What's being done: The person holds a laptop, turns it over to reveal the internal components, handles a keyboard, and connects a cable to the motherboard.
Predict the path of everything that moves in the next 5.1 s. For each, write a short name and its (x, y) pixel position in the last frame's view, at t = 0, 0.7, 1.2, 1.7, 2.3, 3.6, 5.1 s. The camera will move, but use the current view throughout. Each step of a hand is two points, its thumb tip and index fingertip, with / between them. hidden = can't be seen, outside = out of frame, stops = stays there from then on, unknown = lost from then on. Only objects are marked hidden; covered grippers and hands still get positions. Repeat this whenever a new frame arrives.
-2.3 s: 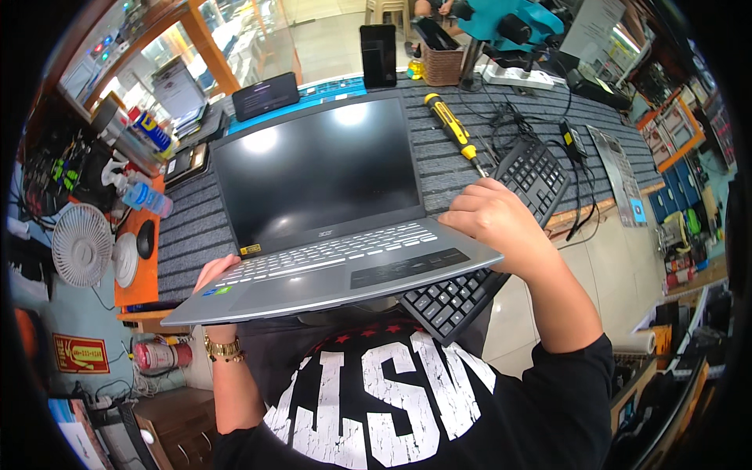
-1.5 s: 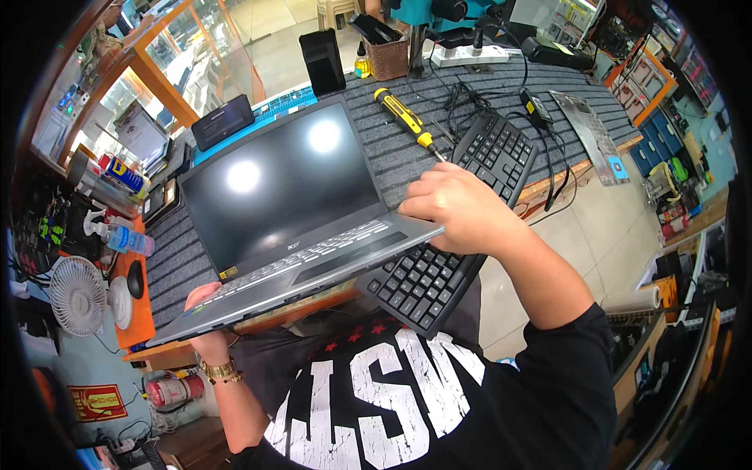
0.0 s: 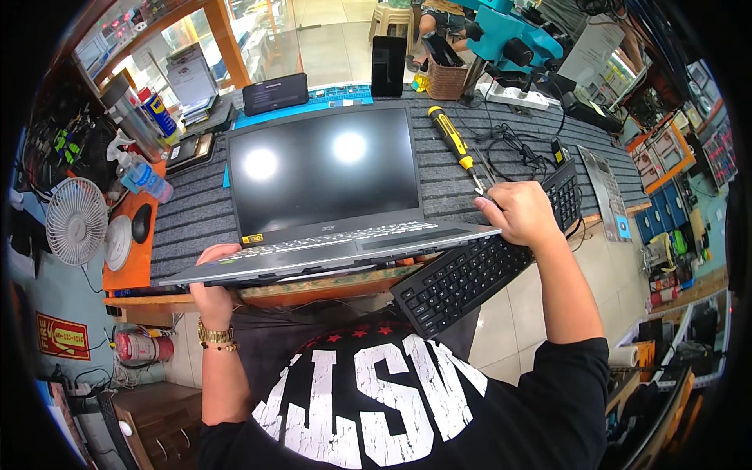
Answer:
silver Acer laptop: (329, 226) (331, 224) (332, 226) (325, 202) (321, 191) (291, 189) (291, 189)
black external keyboard: (493, 258) (510, 270) (506, 273) (494, 256) (471, 238) (322, 324) (156, 311)
black USB keyboard cable: (489, 197) (509, 230) (515, 230) (493, 185) (482, 143) (482, 247) (84, 179)
left hand: (210, 262)/(233, 252) (205, 262)/(231, 253) (198, 260)/(231, 251) (191, 246)/(218, 250) (197, 228)/(228, 238) (196, 366)/(211, 345) (92, 336)/(102, 332)
right hand: (481, 203)/(504, 212) (500, 237)/(494, 199) (500, 236)/(497, 196) (485, 194)/(485, 173) (470, 153)/(466, 125) (455, 245)/(433, 212) (64, 199)/(66, 193)

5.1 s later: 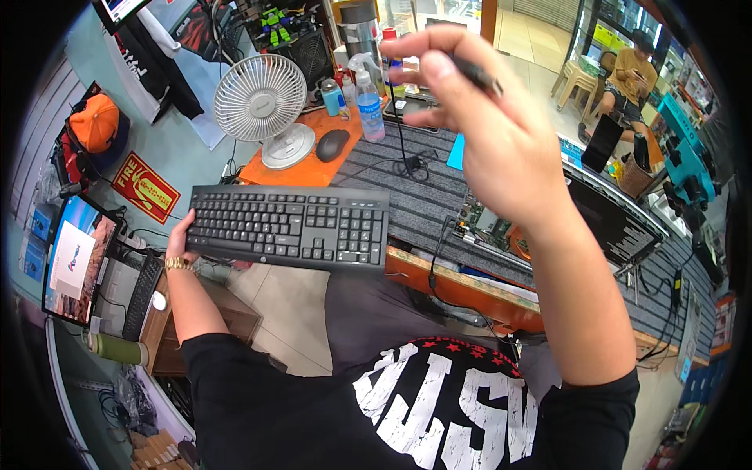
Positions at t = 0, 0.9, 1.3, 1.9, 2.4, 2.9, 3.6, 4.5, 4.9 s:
black external keyboard: (288, 228) (324, 189) stops
black USB keyboard cable: (472, 73) (460, 305) (478, 328) (480, 326) (481, 325) (482, 317) (477, 315) (479, 270) (457, 239)
clear spray bottle with blue label: (369, 106) (369, 106) (368, 105) (365, 52) (360, 77) stops
small slim dark bottle: hidden hidden hidden (363, 103) (363, 103) (378, 117) (396, 135) (352, 107) (361, 106)
left hand: (194, 209)/(208, 211) (261, 147)/(254, 157) (375, 60)/(352, 56) (347, 8)/(335, 19) (363, 45)/(348, 47) (364, 63)/(350, 58) (377, 139)/(380, 129) (352, 119)/(338, 107) (455, 244)/(468, 213)
right hand: (433, 61)/(397, 56) (431, 303)/(413, 277) (455, 326)/(437, 302) (459, 321)/(443, 298) (461, 319)/(444, 292) (460, 311)/(444, 283) (455, 310)/(441, 283) (469, 269)/(459, 222) (465, 248)/(487, 174)

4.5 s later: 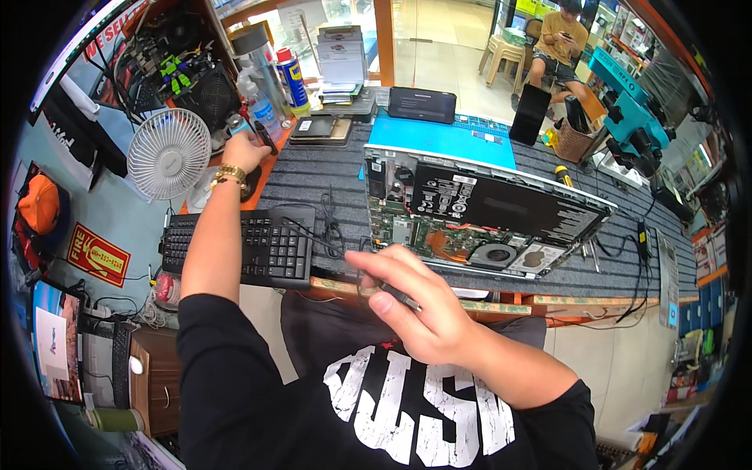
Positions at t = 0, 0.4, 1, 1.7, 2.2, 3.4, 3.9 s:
black USB keyboard cable: (397, 294) (363, 268) (339, 189) (356, 209) stops
left hand: (269, 150)/(254, 140) (355, 280)/(361, 246) (329, 190)/(330, 185) (343, 208)/(348, 204) (342, 209)/(345, 204) (282, 182)/(282, 172) (272, 247)/(278, 230)
right hand: (375, 303)/(357, 255) (364, 284)/(375, 199) (552, 312)/(541, 295) (593, 265)/(575, 246) (582, 275)/(569, 251) (579, 282)/(573, 251) (577, 285)/(571, 253)

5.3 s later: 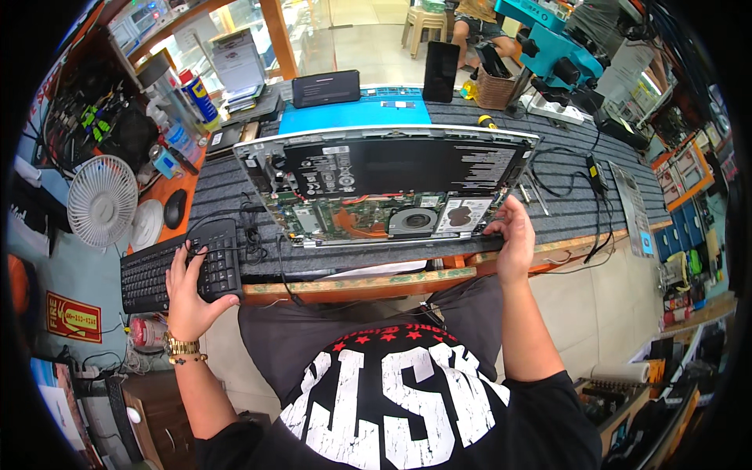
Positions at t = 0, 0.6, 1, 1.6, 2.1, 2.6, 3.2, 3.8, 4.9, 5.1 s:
silver Acer laptop: (385, 188) (404, 179) (402, 178) (387, 188) (391, 201) (385, 232) (385, 236) stops
left hand: (237, 302)/(203, 250) (234, 299)/(195, 249) (227, 298)/(191, 245) (274, 190)/(275, 129) (275, 228)/(272, 169) (271, 279)/(271, 259) (306, 345)/(288, 305) (305, 397)/(300, 263) (302, 399)/(311, 278) (301, 396)/(307, 274)
right hand: (522, 216)/(505, 195) (522, 219)/(509, 198) (514, 220)/(506, 199) (483, 228)/(490, 206) (519, 223)/(493, 220) (532, 247)/(493, 226) (540, 251)/(494, 223) stops

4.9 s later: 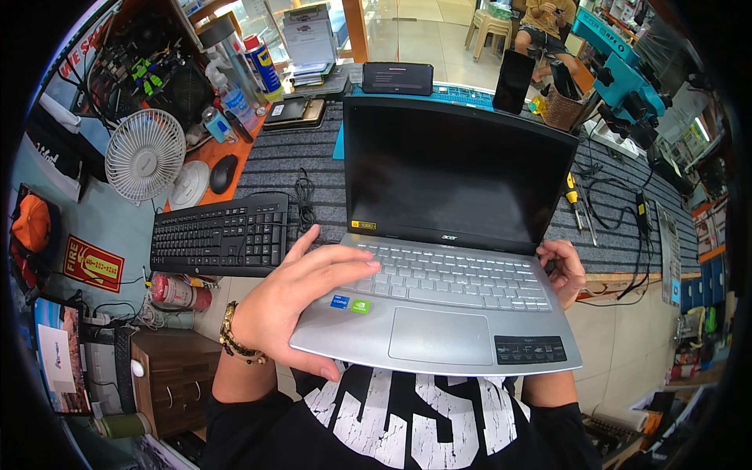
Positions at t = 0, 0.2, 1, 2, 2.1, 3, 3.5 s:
left hand: (336, 392)/(368, 270) (335, 389)/(365, 265) (353, 338)/(337, 225) (339, 241)/(340, 230) (339, 239)/(340, 232) (338, 240)/(339, 239) (334, 237)/(336, 240)
right hand: (587, 283)/(548, 243) (587, 281)/(548, 243) (614, 387)/(592, 277) (602, 338)/(578, 285) stops

